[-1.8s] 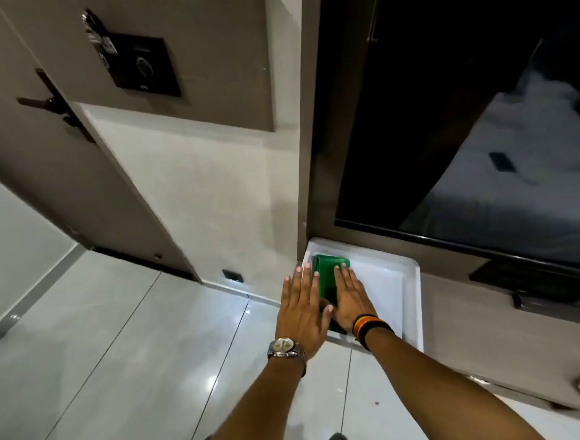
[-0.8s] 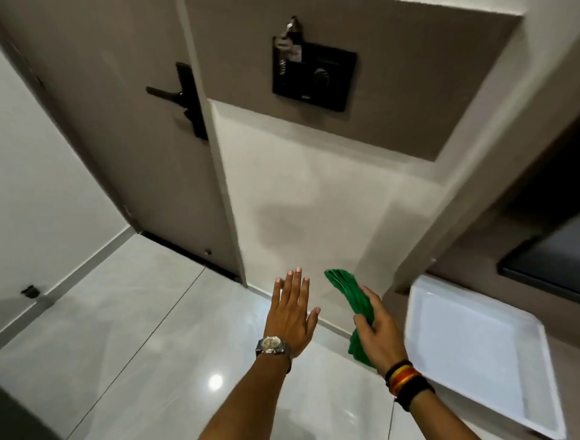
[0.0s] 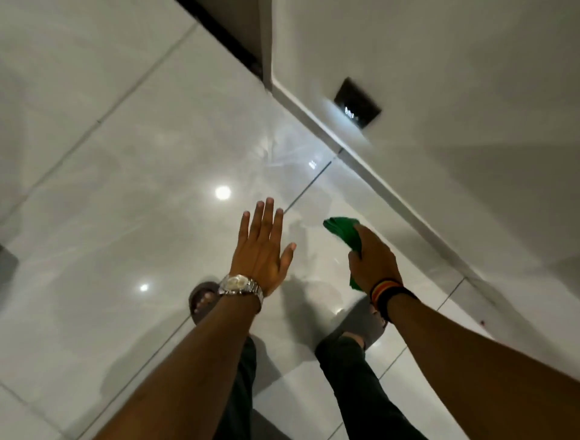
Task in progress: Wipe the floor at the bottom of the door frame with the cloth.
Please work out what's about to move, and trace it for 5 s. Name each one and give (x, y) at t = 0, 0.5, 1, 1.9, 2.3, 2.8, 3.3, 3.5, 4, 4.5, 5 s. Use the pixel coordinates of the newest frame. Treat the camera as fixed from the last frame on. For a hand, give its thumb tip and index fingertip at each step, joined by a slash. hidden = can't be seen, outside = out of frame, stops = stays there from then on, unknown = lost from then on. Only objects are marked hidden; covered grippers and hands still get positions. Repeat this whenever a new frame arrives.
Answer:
green cloth: (352, 247) (348, 227) (369, 230) (354, 194) (320, 159) (314, 154) (322, 167) (296, 141) (333, 175) (289, 131) (344, 193)
left hand: (292, 242)/(278, 206) (295, 215)/(284, 189) (280, 177)/(269, 154) stops
right hand: (355, 252)/(358, 223) (331, 232)/(337, 213) (367, 222)/(376, 210) (349, 202)/(353, 184) (311, 163)/(313, 144) (306, 157)/(306, 138) (316, 173)/(314, 155) (287, 146)/(282, 129) (323, 178)/(328, 163) (280, 131)/(279, 116) (352, 182)/(349, 179)

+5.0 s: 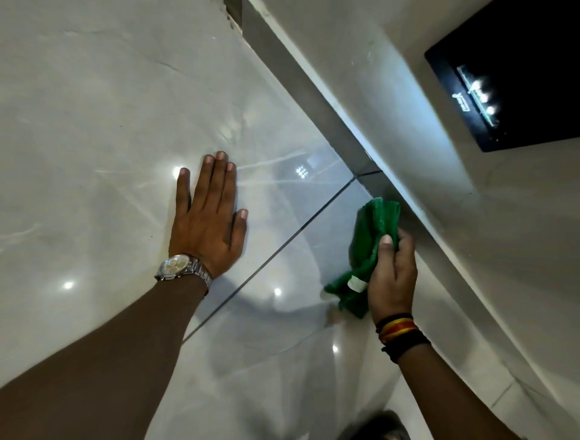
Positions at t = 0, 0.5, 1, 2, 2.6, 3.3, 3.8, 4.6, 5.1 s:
green cloth: (368, 254) (360, 265) (298, 142) (319, 171) (286, 127) (368, 229) (392, 275) (413, 282) (303, 146)
left hand: (238, 208)/(224, 161) (238, 207)/(224, 159) (239, 208)/(225, 160) (238, 206)/(225, 162) (238, 207)/(227, 163) (237, 206)/(226, 160) (262, 225)/(239, 183) (224, 202)/(194, 160) (223, 202)/(194, 160)
right hand: (387, 238)/(379, 227) (347, 258)/(365, 228) (260, 134)/(278, 100) (298, 179)/(303, 137) (264, 136)/(253, 95) (343, 225)/(350, 195) (369, 279)/(381, 245) (395, 295)/(406, 253) (297, 158)/(278, 108)

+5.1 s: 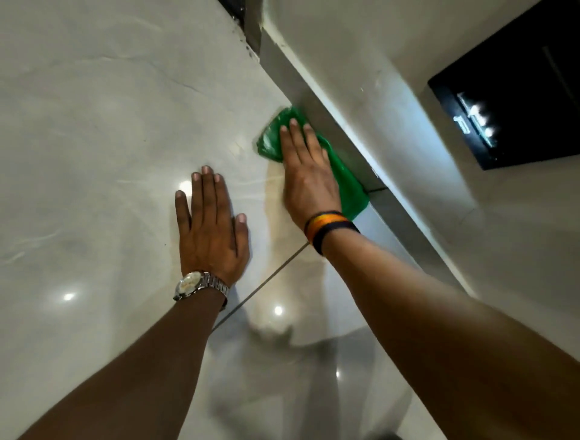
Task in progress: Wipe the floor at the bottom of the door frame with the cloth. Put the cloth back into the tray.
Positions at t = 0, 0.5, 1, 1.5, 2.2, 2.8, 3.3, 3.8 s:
green cloth: (312, 163) (272, 110) (329, 185) (379, 293) hidden hidden hidden hidden
left hand: (235, 213)/(210, 173) (237, 214)/(212, 174) (235, 215)/(213, 176) (251, 338)/(237, 275) unknown
right hand: (306, 174)/(290, 128) (263, 116)/(242, 69) (306, 191)/(307, 153) (410, 335)/(385, 280) unknown

